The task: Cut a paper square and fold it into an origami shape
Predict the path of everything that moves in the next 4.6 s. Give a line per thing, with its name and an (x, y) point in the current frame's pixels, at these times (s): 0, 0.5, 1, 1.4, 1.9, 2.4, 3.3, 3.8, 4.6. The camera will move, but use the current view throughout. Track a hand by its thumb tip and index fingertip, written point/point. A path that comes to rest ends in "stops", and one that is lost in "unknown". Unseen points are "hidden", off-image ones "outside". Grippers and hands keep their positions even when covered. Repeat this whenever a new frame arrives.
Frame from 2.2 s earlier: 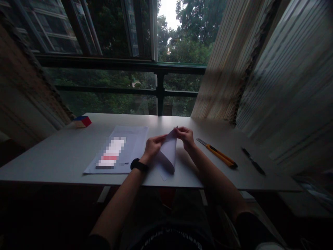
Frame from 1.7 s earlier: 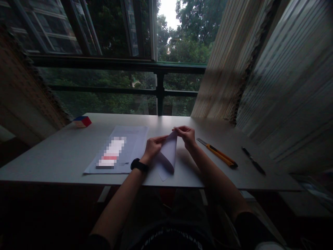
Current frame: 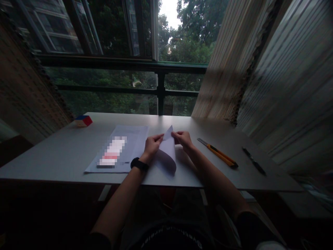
white paper sheet being folded: (166, 152) (166, 152) (166, 151) (166, 149) (166, 149) (172, 154) (178, 161) (172, 162) (172, 162)
left hand: (164, 138)/(164, 134) (162, 137)/(162, 133) (161, 136)/(161, 132) (160, 136)/(159, 132) (158, 135)/(158, 131) unknown
right hand: (171, 133)/(173, 137) (170, 133)/(171, 138) (170, 133)/(170, 139) (169, 134)/(170, 140) (168, 135)/(170, 140) (169, 140)/(173, 144) (174, 146)/(177, 150) (170, 148)/(174, 152) (183, 155)/(187, 160)

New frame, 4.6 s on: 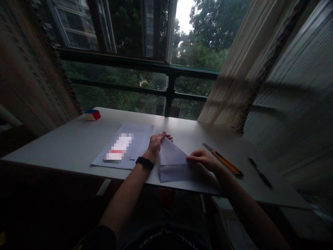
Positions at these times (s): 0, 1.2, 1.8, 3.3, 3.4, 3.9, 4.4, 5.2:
white paper sheet being folded: (177, 164) (177, 159) (177, 159) (198, 166) (202, 166) (205, 168) (197, 165) (186, 131)
left hand: (168, 132)/(170, 136) (171, 137)/(170, 139) (168, 135)/(166, 136) (180, 156)/(178, 159) (178, 157)/(177, 160) (175, 147)/(177, 150) (184, 155)/(181, 160) (172, 137)/(171, 137)
right hand: (188, 158)/(192, 164) (175, 144)/(174, 146) (197, 159)/(194, 161) (196, 155)/(196, 156) (200, 156)/(199, 157) (206, 157)/(205, 158) (190, 156)/(188, 156) (207, 130)/(202, 132)

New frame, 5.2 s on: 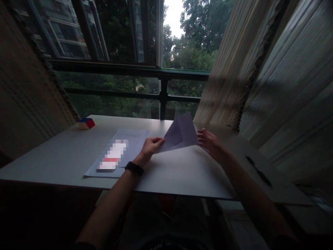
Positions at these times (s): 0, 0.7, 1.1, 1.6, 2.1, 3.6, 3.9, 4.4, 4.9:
white paper sheet being folded: (181, 134) (177, 144) (181, 154) (181, 154) (181, 155) (174, 149) (166, 153) (169, 167) (172, 157)
left hand: (166, 141)/(166, 141) (168, 140)/(166, 141) (172, 151)/(171, 152) (171, 151)/(170, 152) (170, 150)/(170, 150) (163, 139)/(167, 144) (165, 142)/(162, 144) (174, 155)/(174, 154) (172, 153)/(172, 153)
right hand: (202, 131)/(197, 134) (183, 147)/(181, 146) (184, 153)/(180, 149) (186, 153)/(181, 149) (186, 153)/(181, 149) (183, 149)/(178, 143) (179, 161)/(171, 150) (175, 150)/(170, 149) (178, 147)/(177, 147)

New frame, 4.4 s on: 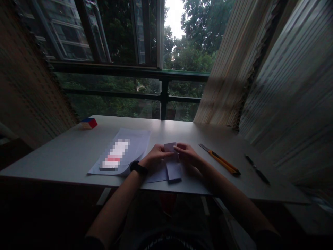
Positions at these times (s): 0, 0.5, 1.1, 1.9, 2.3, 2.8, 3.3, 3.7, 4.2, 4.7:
white paper sheet being folded: (169, 165) (173, 156) (177, 140) (179, 142) (177, 142) (178, 140) (178, 141) (179, 142) (178, 146) (174, 150)
left hand: (174, 154)/(174, 153) (173, 152)/(172, 152) (176, 143)/(175, 142) (175, 144)/(176, 142) (173, 143)/(176, 141) (171, 142)/(174, 139) (174, 144)/(176, 141) (175, 145)/(177, 142) (179, 146)/(178, 147) (176, 144)/(177, 148)
right hand: (175, 149)/(171, 148) (178, 146)/(177, 146) (182, 136)/(181, 134) (187, 140)/(184, 138) (188, 145)/(185, 141) (187, 144)/(185, 138) (186, 142)/(184, 137) (187, 141)/(187, 139) (184, 136)/(182, 138) (179, 140)/(179, 144)

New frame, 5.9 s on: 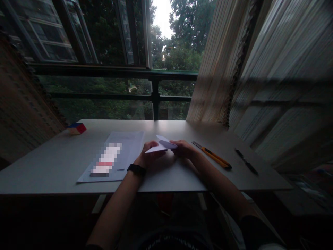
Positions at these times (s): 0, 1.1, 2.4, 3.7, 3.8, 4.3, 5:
white paper sheet being folded: (162, 145) (161, 150) (158, 153) (161, 152) (161, 152) (165, 149) (171, 150)
left hand: (159, 143)/(163, 145) (160, 140)/(164, 147) (159, 139)/(163, 141) (165, 143)/(165, 148) (166, 143)/(165, 149) (168, 146)/(168, 151) (171, 151)/(171, 153)
right hand: (170, 142)/(173, 148) (170, 147)/(174, 152) (170, 153)/(173, 155) (168, 147)/(170, 151) (168, 148)/(171, 151) (171, 141)/(169, 142) (176, 134)/(175, 139)

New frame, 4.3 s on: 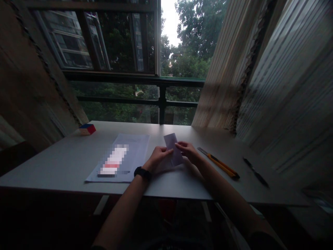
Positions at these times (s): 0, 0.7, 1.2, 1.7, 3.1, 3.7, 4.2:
white paper sheet being folded: (171, 153) (176, 155) (176, 158) (176, 161) (170, 158) (168, 155) (166, 153)
left hand: (174, 151)/(173, 155) (177, 155)/(176, 158) (177, 158)/(175, 160) (177, 159)/(176, 161) (173, 148)/(170, 155) (169, 144)/(168, 151) (165, 142)/(164, 149)
right hand: (176, 146)/(174, 147) (182, 139)/(181, 144) (181, 139)/(183, 147) (182, 139)/(185, 148) (175, 143)/(179, 152) stops

